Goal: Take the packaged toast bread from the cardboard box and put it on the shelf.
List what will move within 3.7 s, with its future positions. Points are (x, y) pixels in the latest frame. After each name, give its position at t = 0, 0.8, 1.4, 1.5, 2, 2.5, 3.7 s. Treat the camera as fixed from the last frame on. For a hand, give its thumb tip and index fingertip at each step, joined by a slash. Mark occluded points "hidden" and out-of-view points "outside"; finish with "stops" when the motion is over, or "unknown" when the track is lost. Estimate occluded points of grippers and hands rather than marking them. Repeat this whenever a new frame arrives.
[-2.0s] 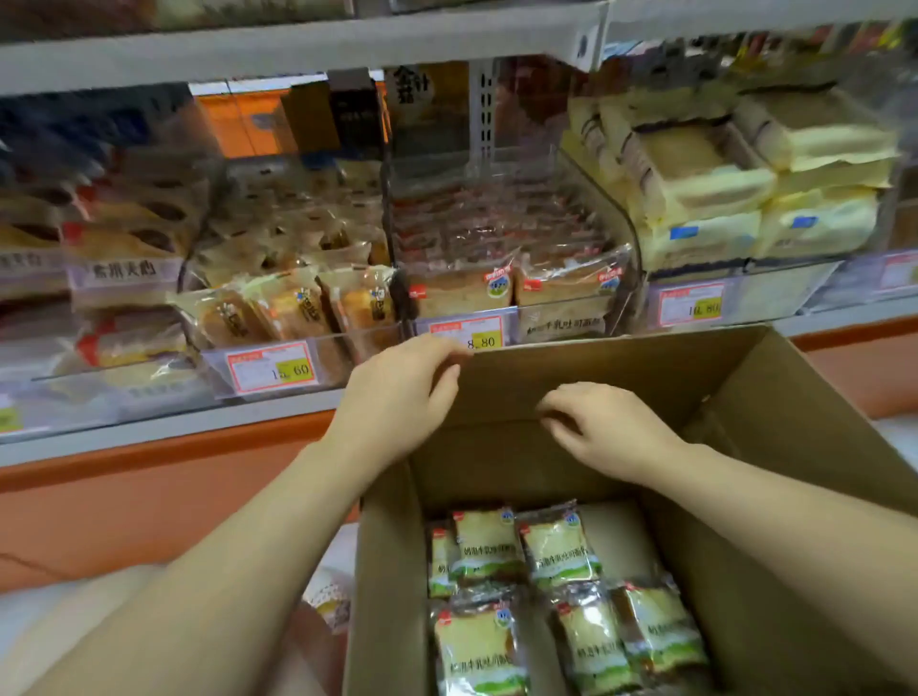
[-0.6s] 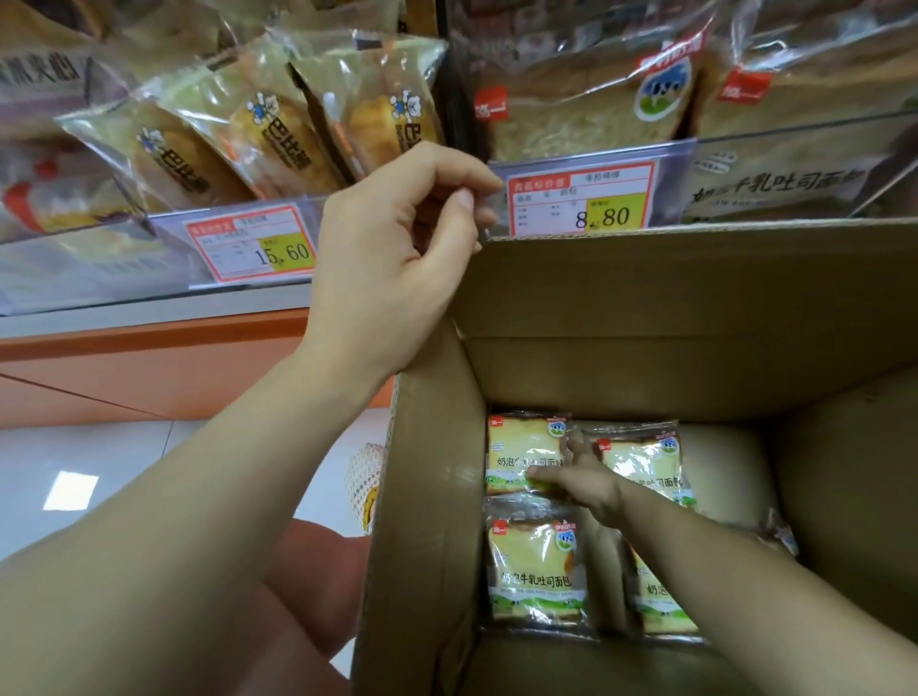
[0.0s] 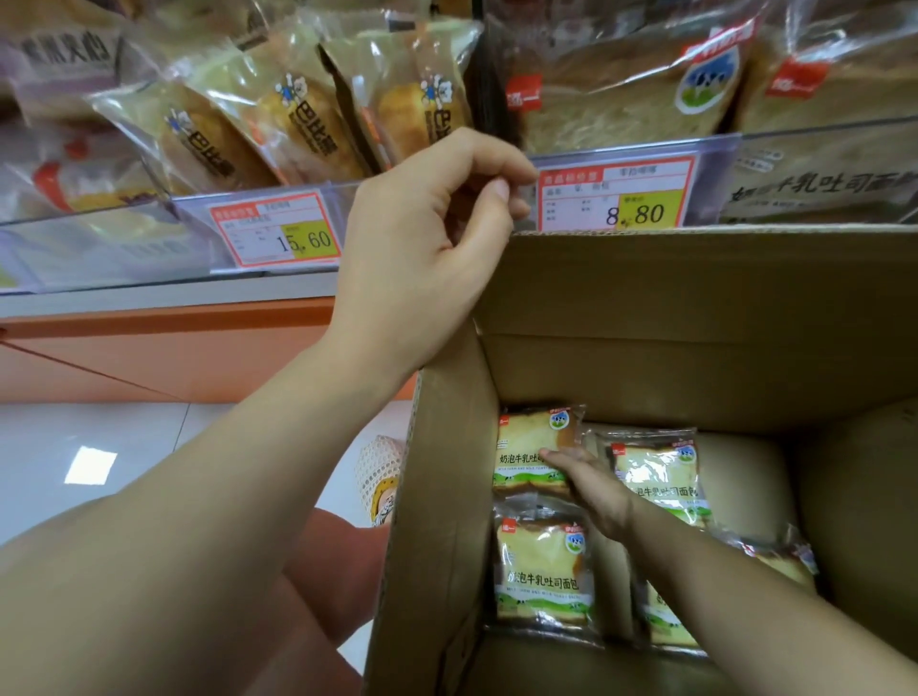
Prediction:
stacked toast bread packs with green stripe: (535, 452) (537, 452) (538, 453) (540, 455) (727, 513) hidden outside
left hand: (492, 174)/(531, 165) (490, 177)/(525, 170) (493, 179)/(532, 171) (499, 186)/(540, 174) (603, 255)/(623, 152) unknown
right hand: (538, 452)/(537, 456) (536, 452)/(533, 450) (546, 474)/(548, 463) (550, 474)/(554, 462) (713, 472)/(728, 388) unknown

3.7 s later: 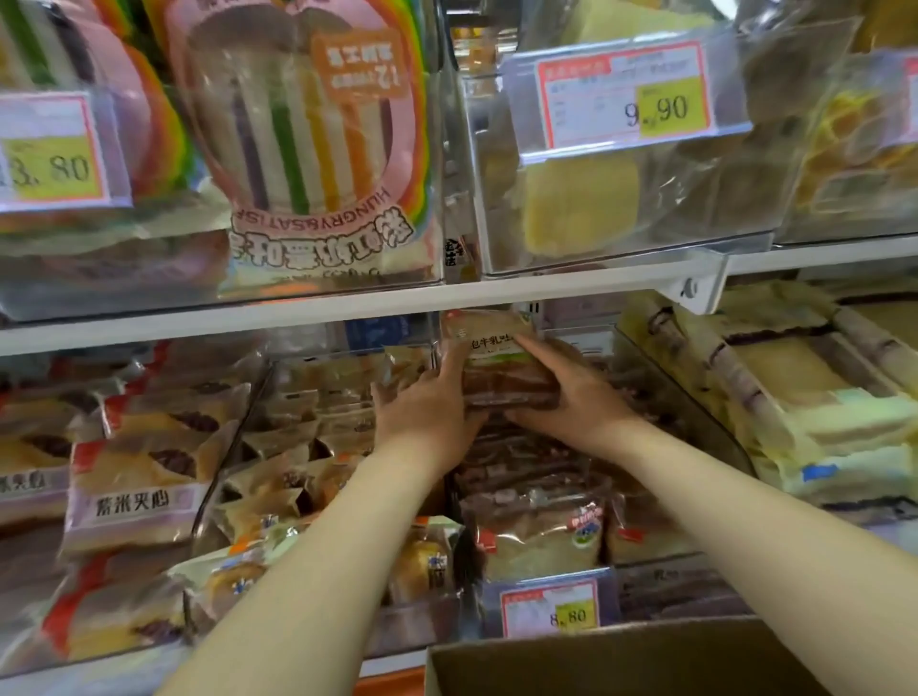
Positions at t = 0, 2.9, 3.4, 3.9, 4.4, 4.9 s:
left hand: (485, 400)/(462, 327) outside outside outside outside outside

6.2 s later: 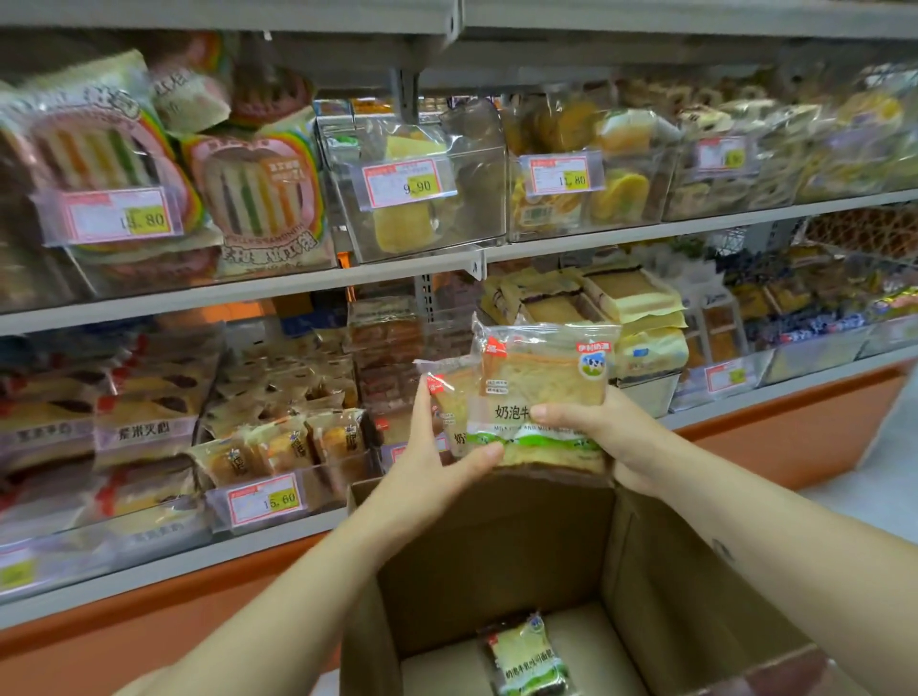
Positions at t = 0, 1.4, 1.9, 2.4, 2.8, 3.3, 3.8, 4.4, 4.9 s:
pair of toast bread packs with green stripe: (531, 402) (478, 342) (464, 307) (464, 307) (462, 306) (456, 308) (464, 310) (464, 310) hidden
left hand: (511, 449)/(434, 362) (474, 361)/(446, 327) (451, 319)/(443, 301) (392, 344)/(396, 311) (386, 338)/(392, 304) (381, 354)/(391, 304) (389, 351)/(402, 310) (415, 508)/(421, 490) (419, 520)/(417, 503)
right hand: (531, 419)/(528, 383) (505, 384)/(485, 324) (491, 335)/(469, 292) (472, 356)/(445, 316) (462, 328)/(437, 300) (459, 342)/(436, 304) (456, 347)/(444, 306) (487, 566)/(472, 550) (516, 663)/(523, 618)

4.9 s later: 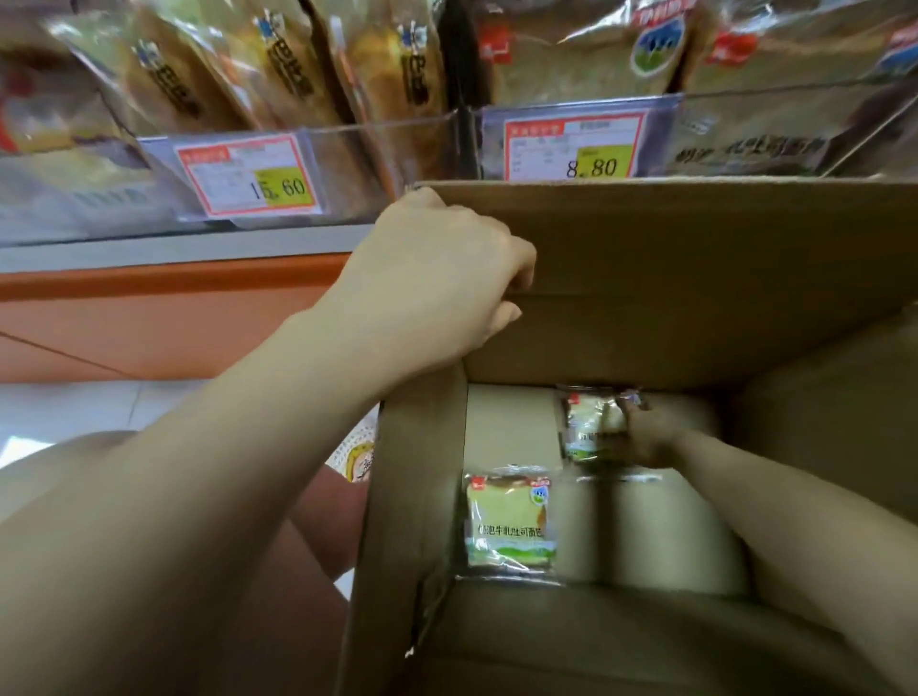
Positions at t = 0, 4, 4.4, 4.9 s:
toast bread pack with green stripe: (600, 426) (504, 486) (503, 484) (516, 474)
toast bread pack with green stripe: (509, 521) (502, 542) (502, 538) (523, 524)
right hand: (597, 444)/(620, 399) (505, 510)/(507, 488) (503, 500)/(502, 490) (524, 480)/(539, 475)

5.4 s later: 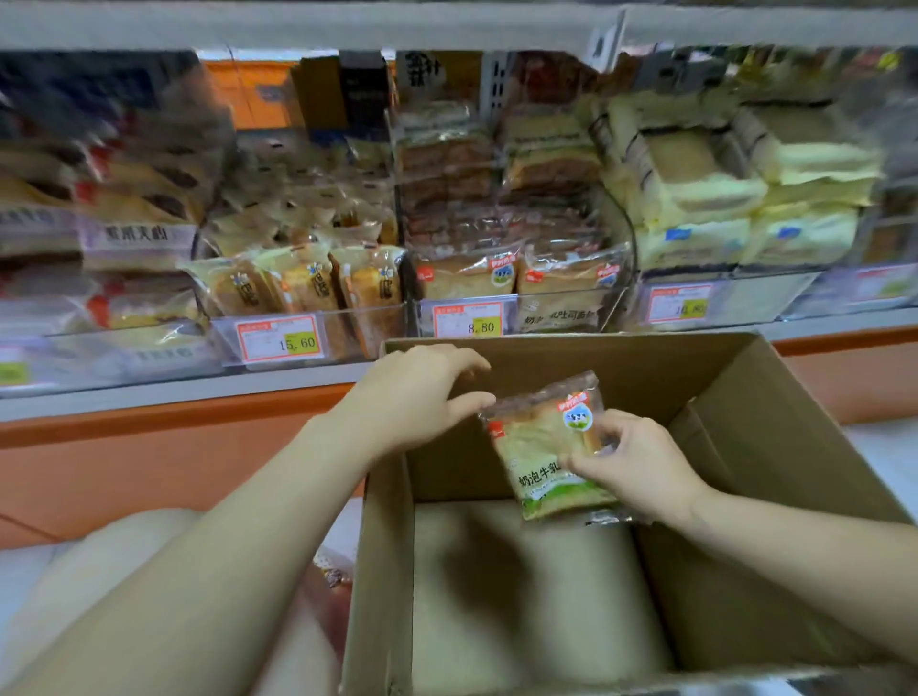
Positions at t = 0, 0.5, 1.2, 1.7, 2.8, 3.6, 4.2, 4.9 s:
toast bread pack with green stripe: (552, 452) (607, 283) (573, 188) (529, 194) (578, 216) (563, 218) stops
toast bread pack with green stripe: (496, 502) (531, 331) (505, 249) (484, 240) (464, 229) (459, 222) stops
left hand: (494, 394)/(491, 356) (564, 358)/(491, 250) (476, 222)/(451, 176) (454, 215)/(443, 198) (489, 265)/(461, 201) (479, 230)/(483, 181) (464, 248)/(468, 203) (512, 238)/(507, 197)
right hand: (557, 459)/(568, 442) (619, 296)/(640, 266) (581, 179)/(565, 192) (533, 170)/(534, 175) (602, 176)/(607, 171) (568, 241)/(545, 181) (556, 239)/(532, 188) (524, 233)/(524, 187)

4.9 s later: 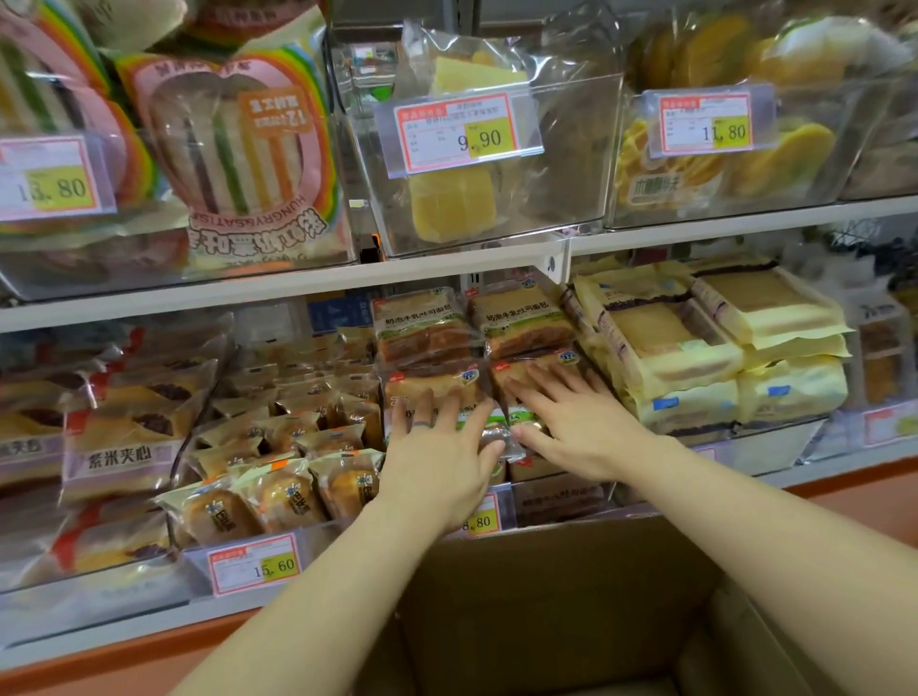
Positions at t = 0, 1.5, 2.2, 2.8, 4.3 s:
toast bread pack with green stripe: (442, 405) hidden (445, 431) stops
toast bread pack with green stripe: hidden outside outside (613, 543) (439, 384)
left hand: (497, 433)/(489, 387) outside outside (581, 589)/(572, 505) (490, 424)/(478, 361)
right hand: (510, 421)/(504, 370) outside outside (647, 564)/(615, 518) (524, 421)/(521, 383)

